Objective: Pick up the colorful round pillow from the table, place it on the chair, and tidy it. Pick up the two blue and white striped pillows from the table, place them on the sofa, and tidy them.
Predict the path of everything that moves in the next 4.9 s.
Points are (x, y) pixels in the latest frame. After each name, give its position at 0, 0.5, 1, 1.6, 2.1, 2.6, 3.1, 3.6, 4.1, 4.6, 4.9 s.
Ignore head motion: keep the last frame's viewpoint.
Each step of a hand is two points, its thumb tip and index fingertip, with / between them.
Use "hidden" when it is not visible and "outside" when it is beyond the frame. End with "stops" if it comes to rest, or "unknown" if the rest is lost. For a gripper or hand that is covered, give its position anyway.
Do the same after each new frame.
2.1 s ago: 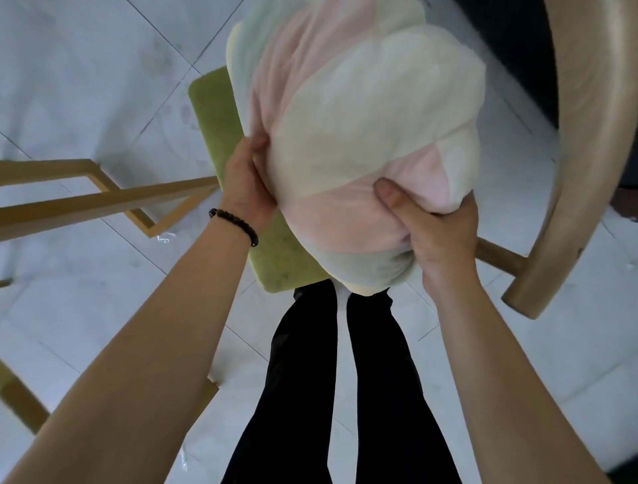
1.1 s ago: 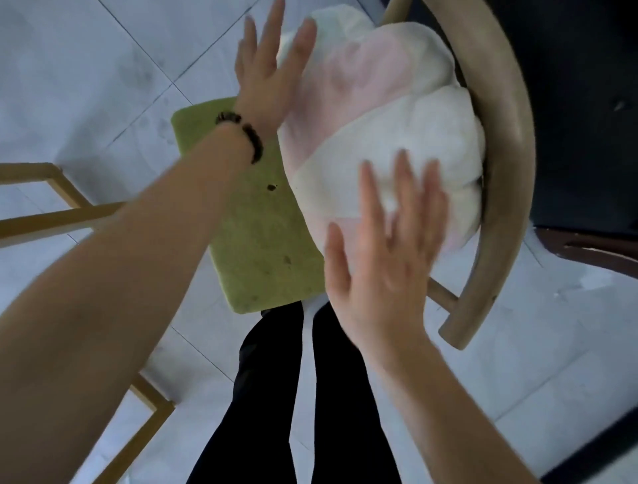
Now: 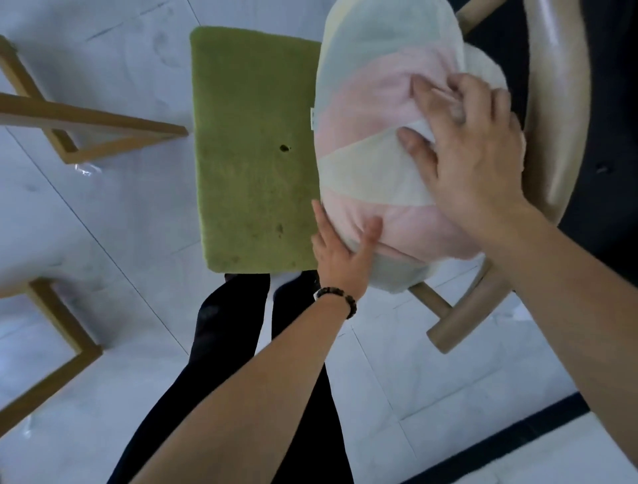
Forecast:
pastel round pillow: (411, 145) (397, 148) (406, 150) (413, 164) (411, 163) (390, 176) (390, 176) (390, 176) hidden hidden hidden
left hand: (384, 222)/(321, 198) (342, 215)/(307, 186) (353, 216)/(302, 180) (350, 135)/(304, 98) (397, 67)/(368, 44) (139, 380)/(123, 191) unknown
right hand: (407, 123)/(428, 72) (352, 106)/(377, 28) (306, 103)/(321, 37) (377, 201)/(416, 117) (349, 267)/(379, 182) (619, 358)/outside unknown

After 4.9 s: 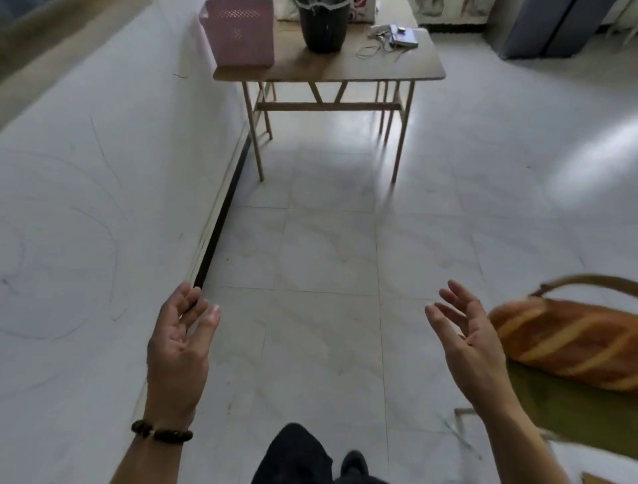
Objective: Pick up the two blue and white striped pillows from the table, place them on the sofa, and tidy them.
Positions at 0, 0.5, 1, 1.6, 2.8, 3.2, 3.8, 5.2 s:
blue and white striped pillow: hidden outside outside outside outside outside (307, 21) outside
black perforated basket with white rim: (324, 27) (324, 27) (324, 27) (324, 27) (324, 27) (335, 25) (367, 35) (343, 27)
left hand: (210, 310)/(190, 282) (233, 84)/(224, 75) (261, 18)/(255, 7) outside outside (327, 8)/outside (326, 24)/(330, 21) (326, 9)/(327, 1)
right hand: (432, 311)/(446, 278) (349, 96)/(367, 89) (354, 34)/(364, 28) outside outside outside outside outside

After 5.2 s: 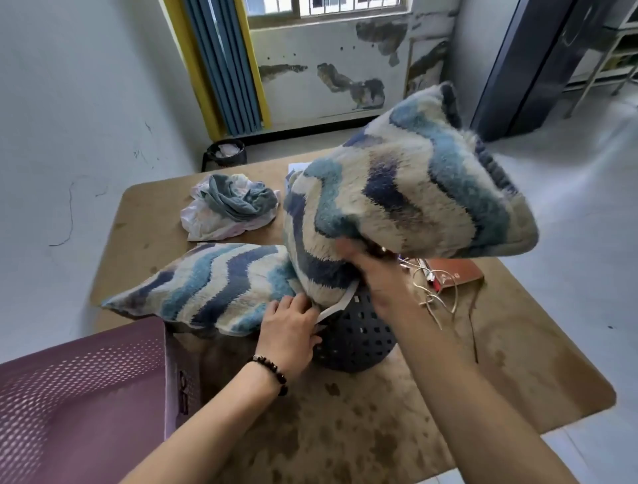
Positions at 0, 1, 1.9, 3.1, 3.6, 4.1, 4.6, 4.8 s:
blue and white striped pillow: (404, 190) (426, 267) (470, 159) hidden hidden hidden hidden hidden
blue and white striped pillow: (209, 289) (201, 308) (133, 336) hidden hidden hidden hidden hidden
black perforated basket with white rim: (354, 331) hidden (307, 329) hidden hidden hidden hidden hidden
left hand: (316, 345)/(312, 322) (366, 396)/(367, 380) (321, 392)/(297, 393) unknown
right hand: (339, 236)/(349, 230) (440, 287)/(424, 272) (495, 151)/(501, 148) unknown

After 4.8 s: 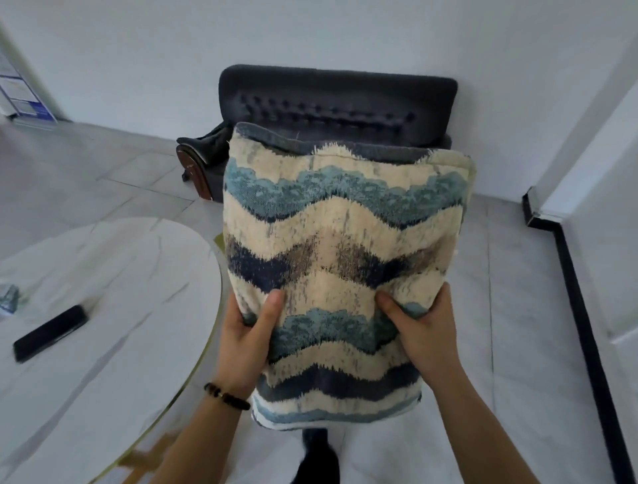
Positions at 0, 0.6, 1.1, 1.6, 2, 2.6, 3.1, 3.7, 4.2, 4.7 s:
blue and white striped pillow: (341, 277) (368, 124) (353, 88) (348, 85) (346, 102) (355, 139) (353, 137) (353, 143) (349, 143) (346, 143)
left hand: (282, 288)/(276, 275) (326, 112)/(327, 115) (327, 71)/(328, 69) (329, 71)/(319, 91) (326, 97)/(316, 105) (340, 143)/(341, 136) (335, 130)/(335, 127) (331, 137)/(316, 142) (329, 129)/(319, 134) (337, 138)/(336, 132)
right hand: (379, 296)/(412, 276) (386, 129)/(406, 125) (371, 101)/(377, 103) (361, 93)/(364, 86) (350, 113)/(349, 109) (354, 143)/(359, 141) (369, 130)/(371, 129) (366, 148)/(386, 160) (361, 162)/(372, 167) (339, 145)/(342, 136)

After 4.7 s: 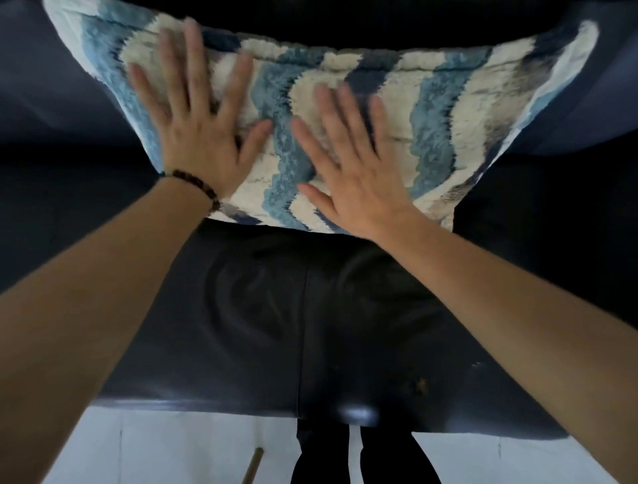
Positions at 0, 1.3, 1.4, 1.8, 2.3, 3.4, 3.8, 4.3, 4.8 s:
blue and white striped pillow: (329, 130) (323, 141) (322, 145) (320, 150) (303, 139) (303, 139) (303, 139) hidden hidden
left hand: (268, 119)/(244, 56) (270, 219)/(263, 153) (258, 209)/(261, 134) (265, 216)/(188, 180) (280, 315)/(263, 274) unknown
right hand: (300, 176)/(301, 108) (354, 220)/(350, 156) (358, 209)/(347, 133) (406, 231)/(453, 167) (409, 285)/(419, 255) unknown

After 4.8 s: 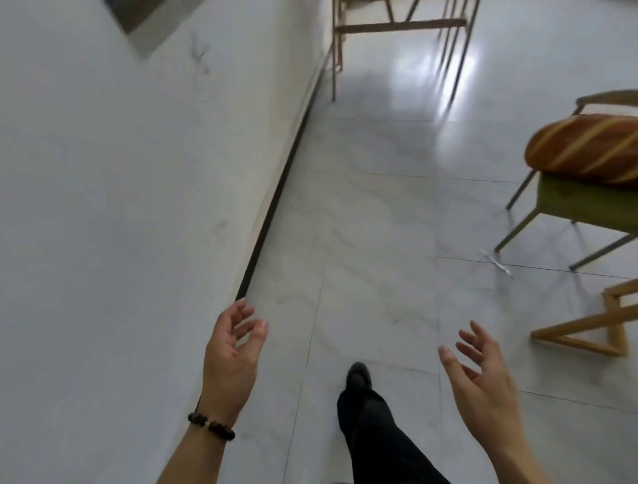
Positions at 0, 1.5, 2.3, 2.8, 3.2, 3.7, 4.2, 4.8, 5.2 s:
left hand: (262, 320)/(248, 298) outside outside outside outside outside outside outside outside
right hand: (441, 348)/(468, 317) outside outside outside outside outside outside outside outside

